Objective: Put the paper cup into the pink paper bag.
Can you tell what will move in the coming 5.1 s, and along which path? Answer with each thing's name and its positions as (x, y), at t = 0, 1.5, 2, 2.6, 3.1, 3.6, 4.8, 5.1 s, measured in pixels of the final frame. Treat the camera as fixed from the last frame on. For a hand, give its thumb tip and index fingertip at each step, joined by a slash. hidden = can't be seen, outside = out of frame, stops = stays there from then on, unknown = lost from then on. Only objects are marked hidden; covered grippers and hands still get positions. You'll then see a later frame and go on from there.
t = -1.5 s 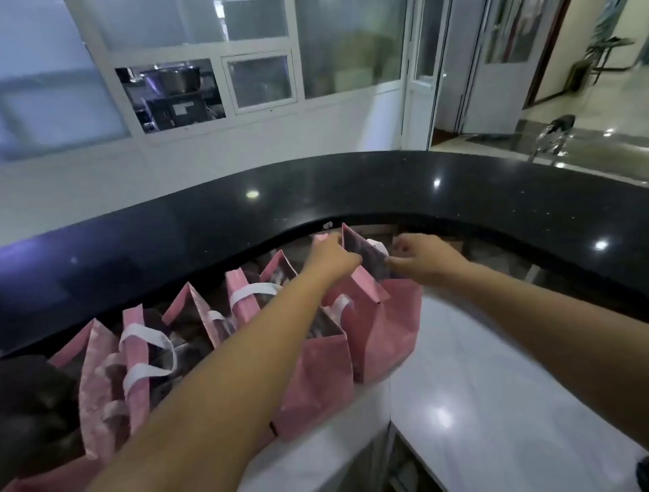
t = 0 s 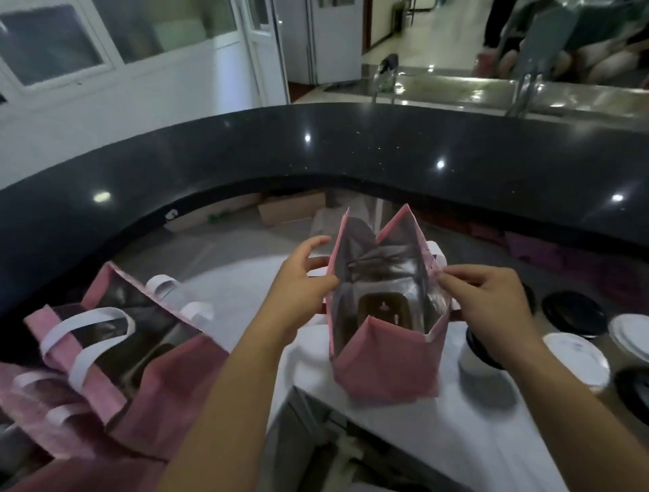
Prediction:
pink paper bag with white handles: (386, 314) (426, 353) (424, 344) (408, 336) (378, 336) (376, 328) (390, 322) (391, 322)
white paper cup with black lid: (525, 298) (510, 301) (500, 296) (469, 228) (372, 310) (376, 328) (378, 321) (379, 319)
left hand: (344, 271)/(331, 235) (383, 320)/(383, 290) (387, 314)/(401, 281) (377, 283)/(382, 252) (338, 291)/(344, 256) (331, 295)/(344, 257) (344, 291)/(357, 253) (340, 289)/(355, 253)
right hand: (436, 272)/(429, 273) (523, 319)/(481, 283) (503, 316)/(476, 282) (491, 267)/(449, 195) (374, 328)/(350, 288) (385, 341)/(369, 310) (386, 330)/(372, 306) (385, 334)/(368, 304)

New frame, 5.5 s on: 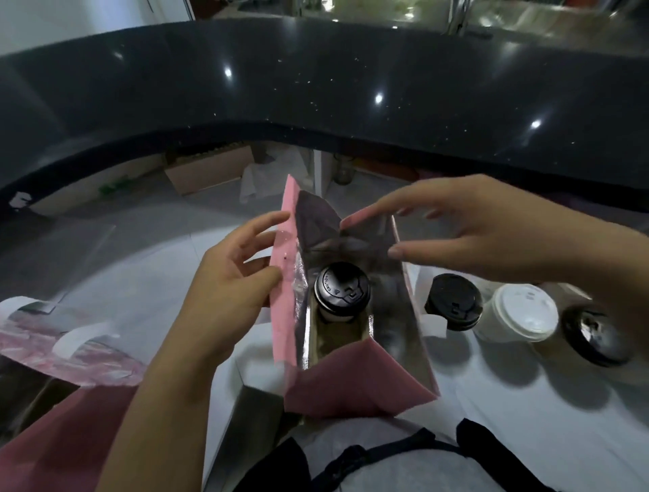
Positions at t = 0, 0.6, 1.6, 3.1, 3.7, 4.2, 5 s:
pink paper bag with white handles: (353, 320) (308, 293) (299, 292) (353, 291) hidden hidden (347, 283)
white paper cup with black lid: (453, 302) (449, 304) (447, 301) (327, 324) (328, 326) (333, 326) (322, 331)
left hand: (276, 267)/(292, 212) (294, 233)/(312, 213) (331, 351)/(293, 253) (312, 377)/(263, 245) unknown
right hand: (387, 251)/(358, 215) (446, 328)/(437, 278) (449, 317)/(433, 274) (327, 314)/(295, 301) (345, 331)/(325, 310) (348, 333)/(296, 304) (343, 331)/(294, 307)

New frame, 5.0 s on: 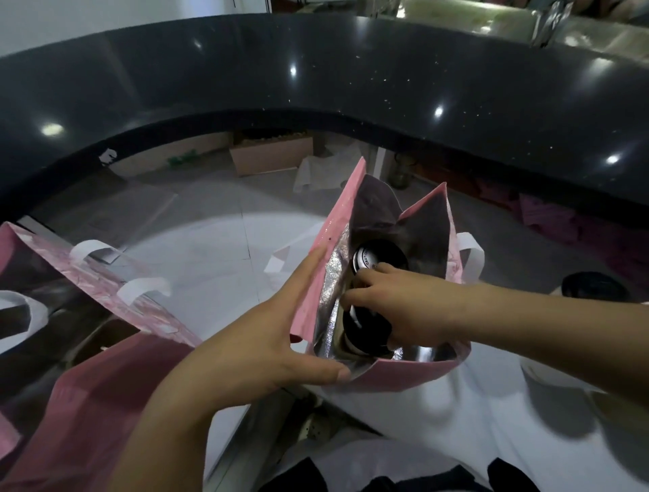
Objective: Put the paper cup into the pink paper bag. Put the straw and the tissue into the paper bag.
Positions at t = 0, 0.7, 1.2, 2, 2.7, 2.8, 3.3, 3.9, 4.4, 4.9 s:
pink paper bag with white handles: (385, 289) (392, 295) (397, 300) (350, 281) (350, 281) (350, 281) (350, 281) (350, 281) (350, 281) hidden
white paper cup with black lid: (365, 330) (365, 335) (360, 314) hidden hidden hidden hidden hidden hidden hidden
right hand: (385, 336)/(338, 300) (376, 338)/(336, 315) (420, 270)/(410, 234) outside outside outside outside outside outside outside

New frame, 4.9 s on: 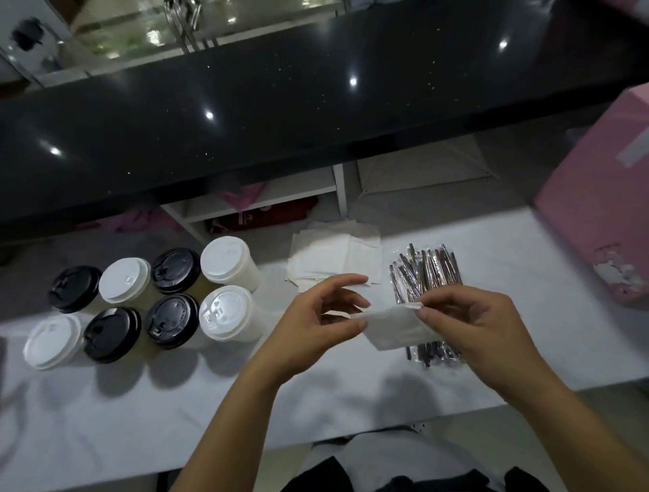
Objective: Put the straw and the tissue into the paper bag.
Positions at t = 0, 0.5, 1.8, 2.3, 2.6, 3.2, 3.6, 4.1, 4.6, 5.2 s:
white tissue: (396, 326) (437, 347) (391, 327) (390, 331) (349, 338) (352, 340) (358, 344) (356, 337) (365, 330) (371, 368)
pair of wrapped black straws: hidden hidden hidden hidden hidden (448, 289) (443, 290) (440, 314) (366, 326) (365, 373)
left hand: (362, 320)/(366, 279) (355, 263)/(331, 235) (369, 313)/(372, 310) (363, 332)/(364, 325) (330, 334)/(339, 328) (332, 335)/(338, 332) (333, 339)/(339, 336) (332, 338)/(341, 324) (343, 334)/(356, 322) (375, 383)/(365, 364)
right hand: (416, 313)/(414, 304) (464, 348)/(466, 339) (409, 300)/(407, 289) (436, 305)/(441, 292) (425, 315)/(433, 307) (433, 313)/(439, 318) (432, 311)/(438, 317) (435, 331)/(431, 328) (383, 340)/(383, 343) (389, 382)/(384, 349)

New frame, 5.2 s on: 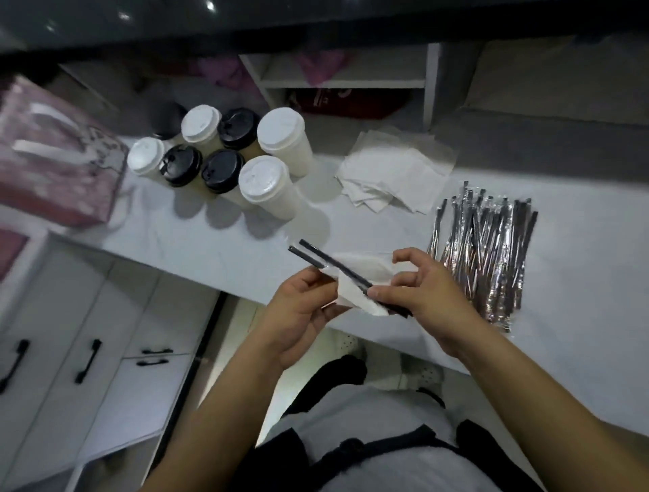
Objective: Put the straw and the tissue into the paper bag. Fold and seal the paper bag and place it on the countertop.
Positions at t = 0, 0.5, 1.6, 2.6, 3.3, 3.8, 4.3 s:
pink paper bag with white handles: (59, 154) (59, 154) (59, 154) (55, 166) (46, 166) (68, 170) (104, 175)
white tissue: (363, 281) (247, 310) outside hidden hidden hidden hidden
pair of wrapped black straws: (348, 277) (236, 310) outside hidden hidden hidden hidden
left hand: (346, 287)/(352, 270) (238, 305)/(238, 294) outside outside outside outside outside/(10, 201)
right hand: (368, 297)/(381, 268) (258, 307)/(262, 278) outside outside outside (26, 122)/(34, 128) (61, 145)/(73, 141)

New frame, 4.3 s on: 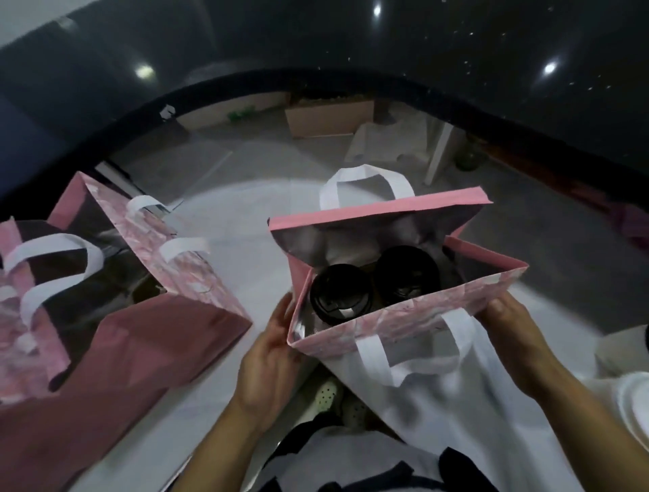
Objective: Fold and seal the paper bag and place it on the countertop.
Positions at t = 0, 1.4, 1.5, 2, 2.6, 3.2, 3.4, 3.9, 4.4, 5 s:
pink paper bag with white handles: (393, 279) (403, 284) (405, 284) (400, 283) (403, 309) (396, 311) (397, 311) (394, 316) (400, 319) (482, 337)
left hand: (293, 332)/(303, 310) (320, 240)/(329, 235) (322, 239)/(329, 234) (324, 228)/(310, 215) (316, 256)/(327, 253) (312, 283)/(325, 267) (350, 308)/(354, 293) (353, 311)/(350, 307) (309, 322)/(313, 307) (436, 423)/(432, 387)
right hand: (470, 291)/(455, 268) (483, 228)/(478, 212) (481, 227)/(483, 213) (488, 227)/(487, 217) (506, 263)/(493, 263) (503, 309)/(500, 305) (450, 325)/(448, 313) (441, 313)/(442, 311) (510, 317)/(505, 306) (599, 325)/(618, 286)

